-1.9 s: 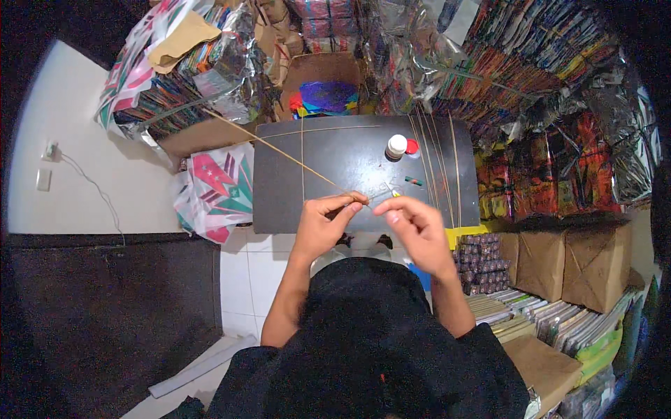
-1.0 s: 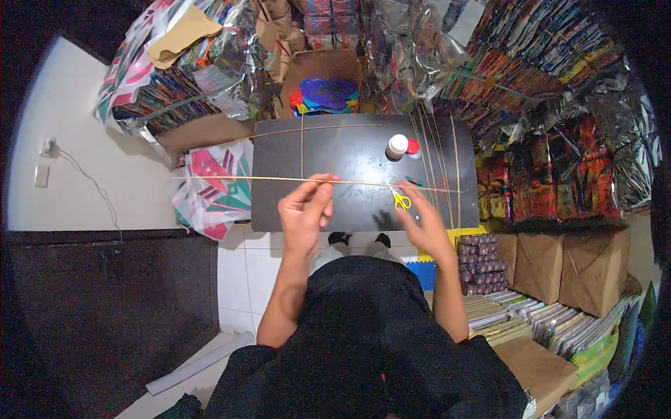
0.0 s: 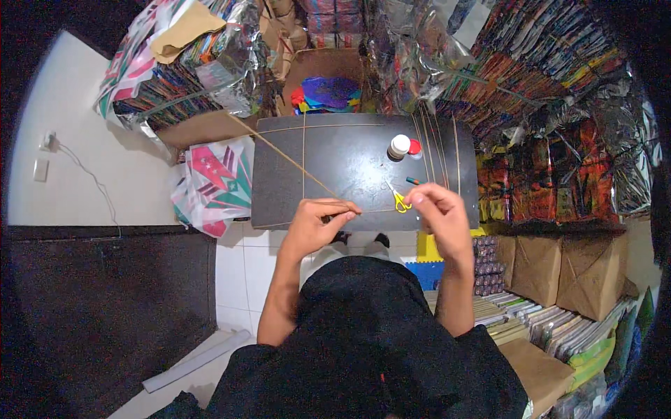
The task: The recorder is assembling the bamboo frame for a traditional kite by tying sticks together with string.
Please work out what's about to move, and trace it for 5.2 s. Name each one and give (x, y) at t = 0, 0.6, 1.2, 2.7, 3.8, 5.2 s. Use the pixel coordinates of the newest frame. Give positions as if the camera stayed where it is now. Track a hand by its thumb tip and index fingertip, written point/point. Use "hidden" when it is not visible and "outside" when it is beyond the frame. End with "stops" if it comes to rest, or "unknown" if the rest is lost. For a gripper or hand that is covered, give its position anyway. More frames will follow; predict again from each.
crossed bamboo stick kite frame: (344, 201) (315, 177) (353, 190) (320, 211) (339, 238) (339, 236)
left hand: (351, 213)/(355, 209) (305, 183)/(307, 172) (351, 196)/(355, 189) (312, 217)/(316, 210) (329, 246)/(334, 240) (329, 245)/(334, 240)
right hand: (415, 197)/(406, 201) (424, 225)/(425, 215) (366, 224)/(359, 224) (444, 164)/(438, 154) (455, 157)/(455, 128) (446, 149)/(445, 131)

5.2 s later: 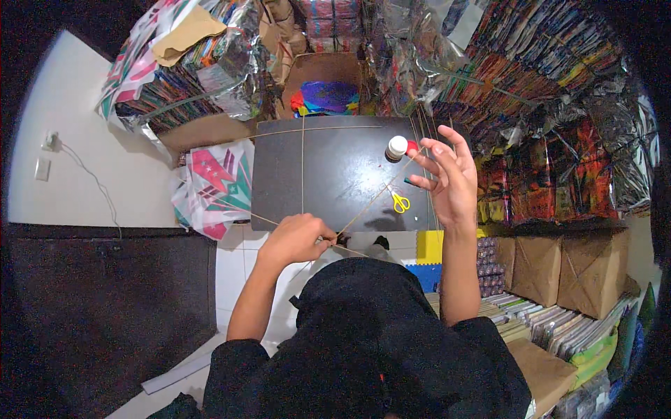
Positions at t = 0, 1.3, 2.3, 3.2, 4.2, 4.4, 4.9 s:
crossed bamboo stick kite frame: (338, 236) (329, 235) (308, 205) (350, 197) (329, 206) (328, 223) (322, 196)
left hand: (327, 244)/(332, 239) (325, 243)/(328, 238) (303, 210)/(308, 207) (342, 206)/(347, 198) (320, 205)/(324, 201) (322, 226)/(324, 222) (316, 201)/(321, 196)
right hand: (440, 146)/(440, 129) (420, 159)/(419, 145) (416, 241)/(424, 245) (363, 213)/(353, 201) (388, 209)/(382, 209) (452, 168)/(449, 164) (457, 231)/(455, 232)

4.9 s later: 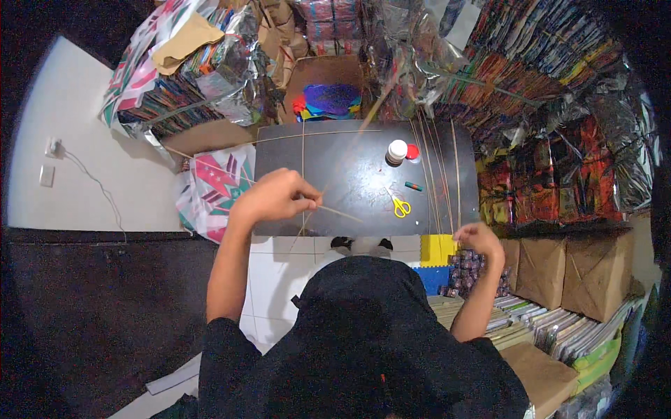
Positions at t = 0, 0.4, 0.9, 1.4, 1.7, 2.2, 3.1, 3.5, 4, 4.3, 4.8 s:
crossed bamboo stick kite frame: (319, 203) (328, 184) (351, 183) (361, 179) (356, 181) (341, 175) (287, 229) (301, 187) (326, 176) (337, 191) (301, 212)
left hand: (313, 208)/(318, 202) (324, 189)/(330, 181) (345, 189)/(359, 168) (341, 188)/(342, 171) (350, 189)/(352, 180) (336, 179)/(339, 176) (284, 228)/(285, 223) (296, 190)/(299, 186) (322, 181)/(325, 178) (340, 198)/(342, 193) (301, 214)/(300, 211)
right hand: (458, 235)/(456, 236) (414, 233)/(417, 210) (355, 194)/(352, 183) (368, 181)/(363, 181) (367, 183)/(361, 183) (355, 200)/(346, 199) (444, 178)/(439, 177) (397, 215)/(394, 191) (351, 214)/(340, 211) (354, 204)/(344, 210) (410, 197)/(403, 201)

